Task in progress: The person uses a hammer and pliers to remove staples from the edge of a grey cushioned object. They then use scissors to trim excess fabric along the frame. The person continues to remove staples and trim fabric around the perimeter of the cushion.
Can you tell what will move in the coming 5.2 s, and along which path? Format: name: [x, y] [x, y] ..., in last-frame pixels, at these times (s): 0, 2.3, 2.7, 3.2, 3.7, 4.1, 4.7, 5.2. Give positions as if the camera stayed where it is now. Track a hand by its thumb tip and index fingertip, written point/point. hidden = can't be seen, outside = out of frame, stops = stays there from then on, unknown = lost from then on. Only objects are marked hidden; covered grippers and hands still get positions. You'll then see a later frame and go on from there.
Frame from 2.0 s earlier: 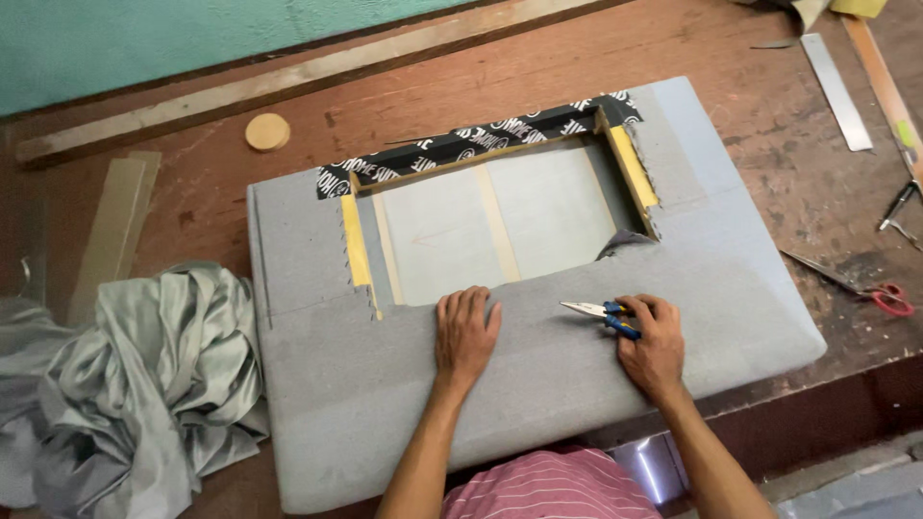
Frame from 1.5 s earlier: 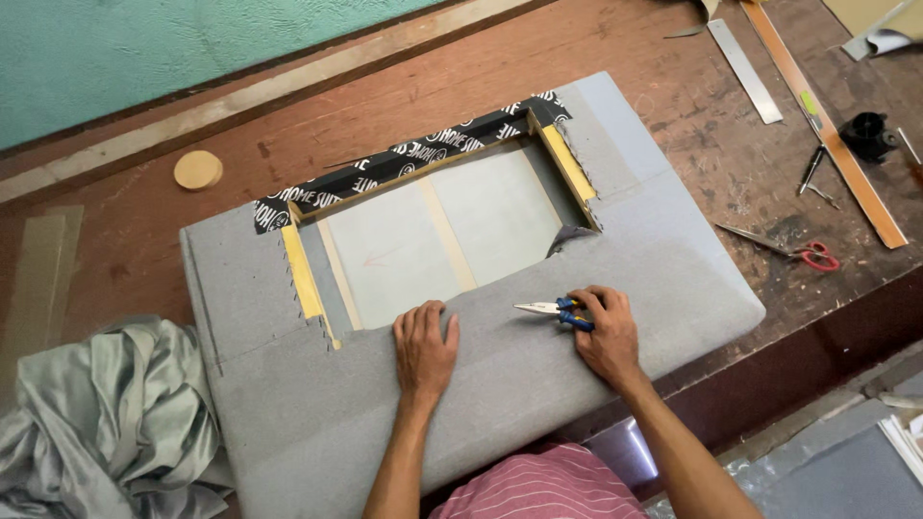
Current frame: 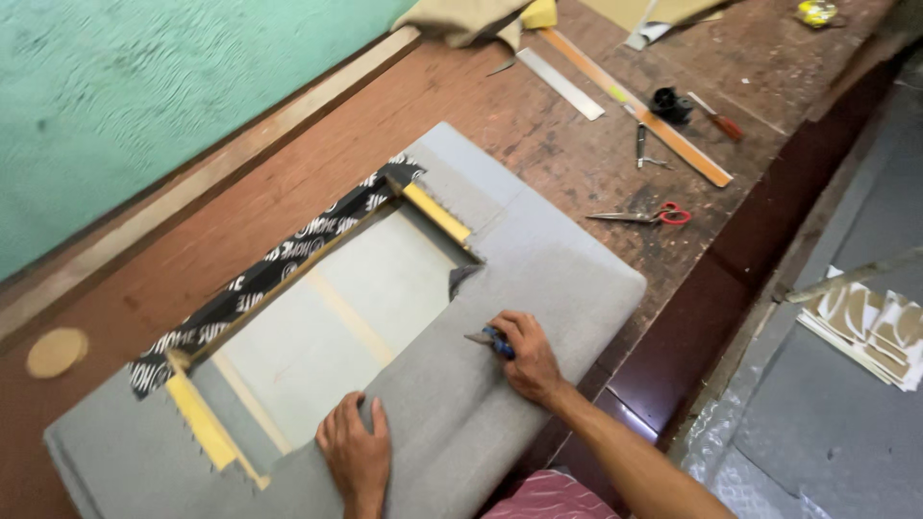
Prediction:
blue and yellow needle-nose pliers: [495, 342] [494, 317] [443, 296] [407, 322] [422, 337] [419, 356] [622, 261] [662, 199]
left hand: [376, 403]/[357, 396] [466, 287]/[456, 287] [354, 370]/[332, 374] [348, 475]/[314, 497] [328, 494]/[308, 513] [376, 432]/[346, 424] [388, 362]/[379, 379] [377, 374]/[369, 389]
right hand: [500, 349]/[492, 324] [495, 313]/[492, 305] [446, 314]/[435, 311] [414, 333]/[406, 328] [418, 335]/[401, 331] [434, 350]/[397, 335] [618, 269]/[616, 255] [649, 201]/[650, 200]

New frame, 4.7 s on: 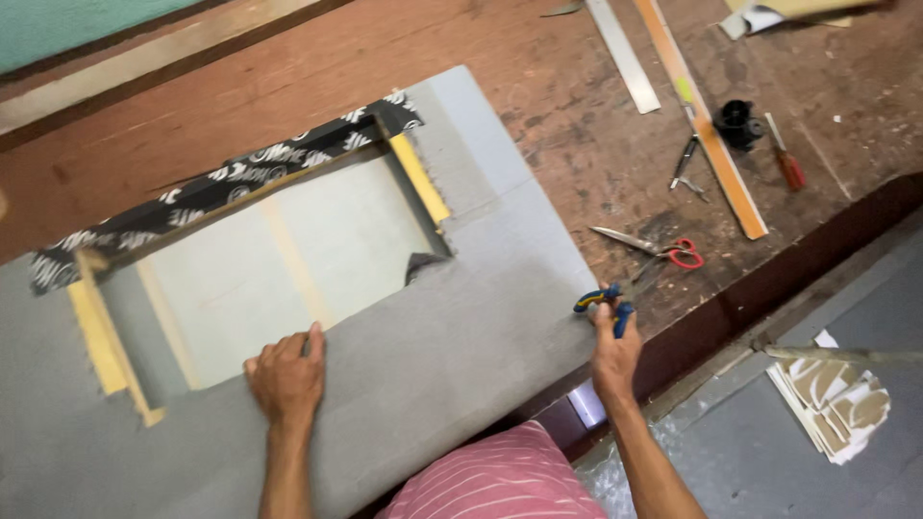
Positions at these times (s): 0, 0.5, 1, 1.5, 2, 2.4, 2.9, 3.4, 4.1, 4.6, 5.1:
blue and yellow needle-nose pliers: [611, 298] [687, 238] [588, 227] [552, 225] [552, 227] [553, 224] [552, 224] [551, 224] [548, 226] [531, 231] [531, 228]
left hand: [318, 330]/[307, 343] [305, 337]/[295, 347] [304, 332]/[293, 346] [410, 282]/[405, 283] [429, 274]/[414, 262] [428, 275]/[430, 273] [413, 255]/[418, 253] [433, 263]/[434, 259] [430, 247]/[428, 253] [403, 275]/[399, 261] [580, 248]/[590, 227]
right hand: [603, 306]/[608, 288] [670, 235]/[673, 233] [577, 238]/[589, 223] [545, 241]/[564, 215] [544, 241]/[564, 216] [543, 240]/[563, 216] [543, 238]/[563, 212] [543, 239]/[563, 213] [542, 240]/[561, 218] [528, 255]/[547, 215] [528, 258]/[544, 219]

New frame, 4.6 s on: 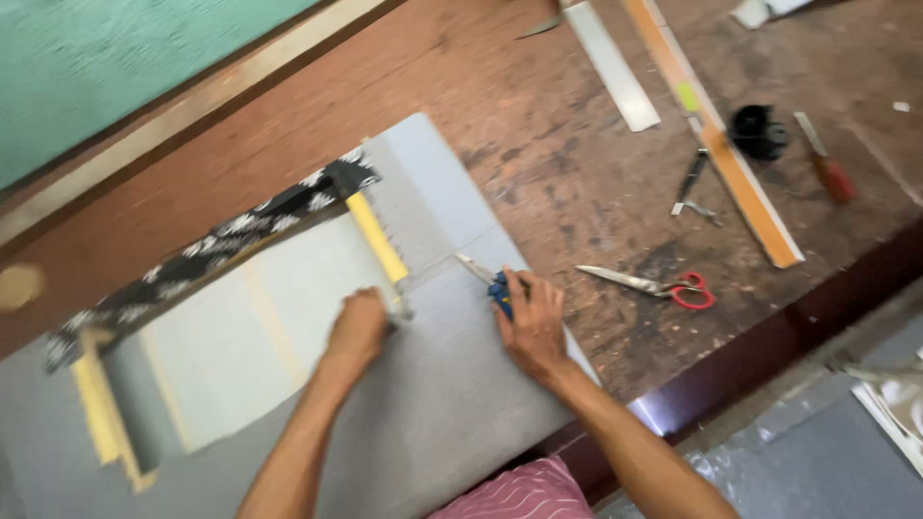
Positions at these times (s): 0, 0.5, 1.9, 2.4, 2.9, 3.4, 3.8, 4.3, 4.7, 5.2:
blue and yellow needle-nose pliers: [495, 284] [498, 278] [503, 283] [499, 286] [498, 287] [499, 282] [503, 280] [509, 271] [369, 369] [270, 389]
left hand: [379, 326]/[375, 312] [513, 324]/[527, 298] [383, 337]/[382, 337] [383, 338]/[380, 349] [381, 338]/[379, 343] [383, 343]/[388, 328] [391, 337]/[382, 330] [362, 320]/[351, 323] [289, 408]/[274, 404] [269, 430]/[246, 425]
right hand: [494, 309]/[509, 268] [497, 310]/[510, 269] [500, 304]/[513, 266] [496, 306]/[509, 266] [496, 306]/[510, 265] [500, 305]/[510, 266] [499, 299]/[514, 269] [515, 297]/[523, 270] [379, 386]/[367, 353] [279, 407]/[270, 373]

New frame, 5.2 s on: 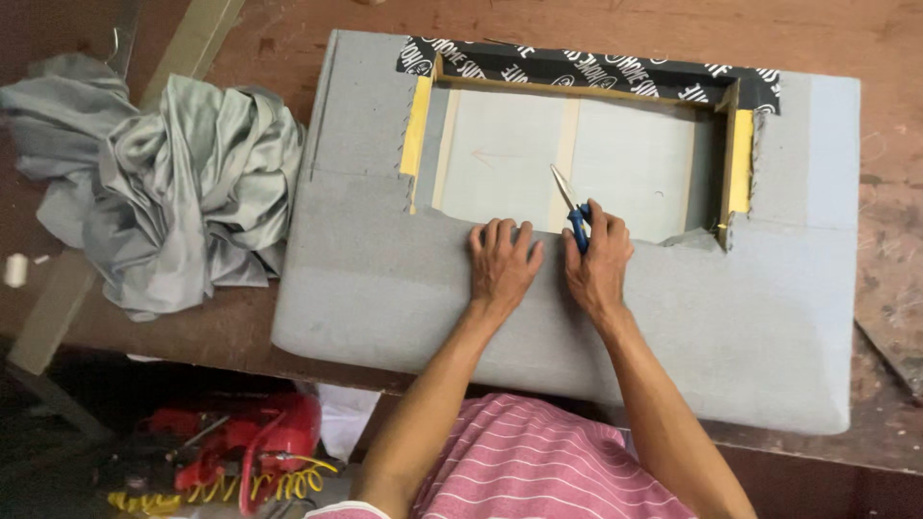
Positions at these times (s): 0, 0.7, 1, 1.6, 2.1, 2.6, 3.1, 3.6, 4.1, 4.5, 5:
blue and yellow needle-nose pliers: [575, 213] [581, 213] [580, 211] [585, 216] [584, 209] [583, 209] [610, 223] [596, 219] [584, 200] [587, 211] [582, 209]
crumpled silvery grey cloth: [166, 180] [166, 180] [166, 180] [166, 180] [157, 160] [131, 64] [272, 158] stops
left hand: [540, 244]/[525, 226] [471, 207]/[456, 218] [472, 211]/[456, 215] [253, 179]/[206, 127] [115, 79]/[63, 51] [95, 79]/[4, 23] [589, 239]/[593, 237] [658, 247]/[671, 251] [604, 184]/[631, 156] [480, 154]/[453, 121] [540, 51]/[540, 51]
right hand: [567, 233]/[590, 201] [570, 231]/[603, 203] [568, 227]/[603, 196] [577, 232]/[602, 205] [575, 226]/[601, 203] [575, 226]/[601, 199] [591, 230]/[635, 213] [577, 228]/[623, 211] [566, 218]/[612, 197] stops

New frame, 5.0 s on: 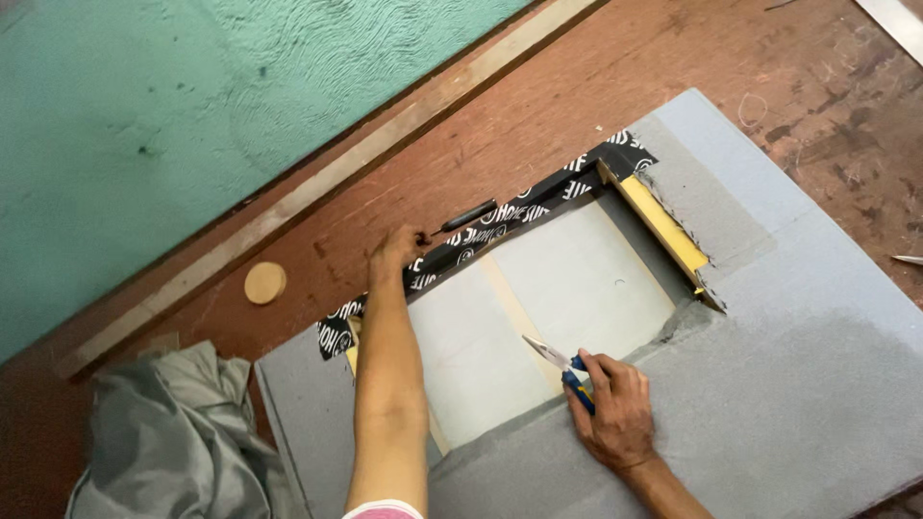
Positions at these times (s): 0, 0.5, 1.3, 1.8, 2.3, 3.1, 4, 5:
blue and yellow needle-nose pliers: [570, 371] [571, 373] [641, 268] [533, 231] [535, 262] [546, 277] [631, 275] [598, 230]
thin screwdriver with dark metal handle: [459, 221] [456, 218] [554, 311] [556, 295] [554, 317] [599, 315] [634, 319] [626, 309]
left hand: [430, 241]/[431, 237] [435, 221]/[432, 237] [548, 331]/[561, 309] [543, 306]/[576, 306] [535, 314]/[576, 341] [565, 304]/[619, 341] [600, 319]/[644, 350] [594, 321]/[642, 348]
right hand: [567, 390]/[584, 350] [570, 391]/[586, 353] [606, 276]/[609, 258] [546, 247]/[528, 216] [545, 268]/[535, 257] [549, 295]/[539, 273] [695, 292]/[625, 252] [630, 238]/[551, 210]

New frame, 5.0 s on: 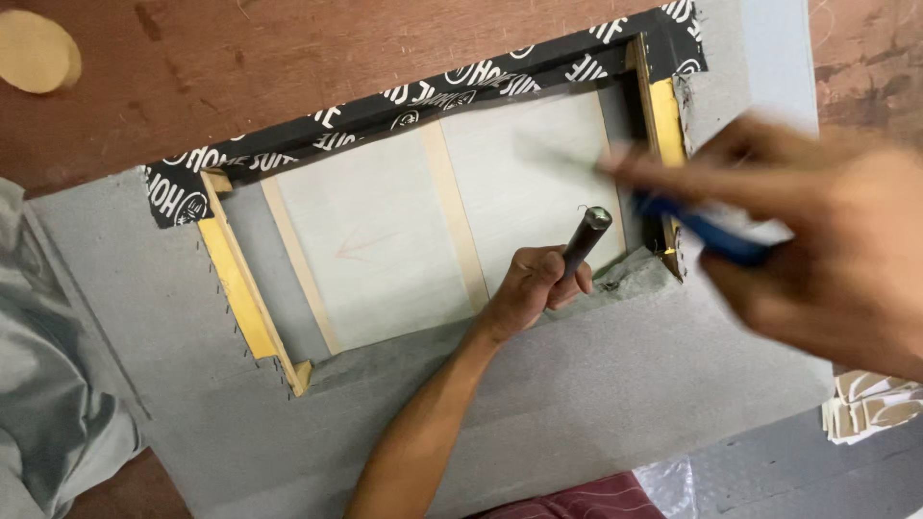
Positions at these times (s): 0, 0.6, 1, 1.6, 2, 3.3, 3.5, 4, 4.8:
blue and yellow needle-nose pliers: [649, 195] [878, 124] [696, 171] [764, 176] [707, 187] [632, 324] [620, 312] [601, 322] [597, 336]
thin screwdriver with dark metal handle: [581, 245] [606, 283] [648, 385] [690, 399] [679, 427] [540, 284] [543, 284] [541, 284] [533, 279]
left hand: [549, 261]/[584, 294] [598, 313]/[611, 322] [671, 428]/[649, 384] [709, 396]/[696, 398] [713, 424]/[686, 419] [549, 317]/[536, 315] [548, 322]/[541, 316] [545, 324]/[538, 317] [539, 321]/[538, 313]
right hand: [685, 220]/[593, 134] [716, 241]/[649, 132] [699, 230]/[690, 124] [745, 239]/[764, 138] [691, 240]/[704, 151] [652, 332]/[640, 326] [634, 314]/[631, 315] [617, 313]/[611, 316] [599, 340]/[582, 316]

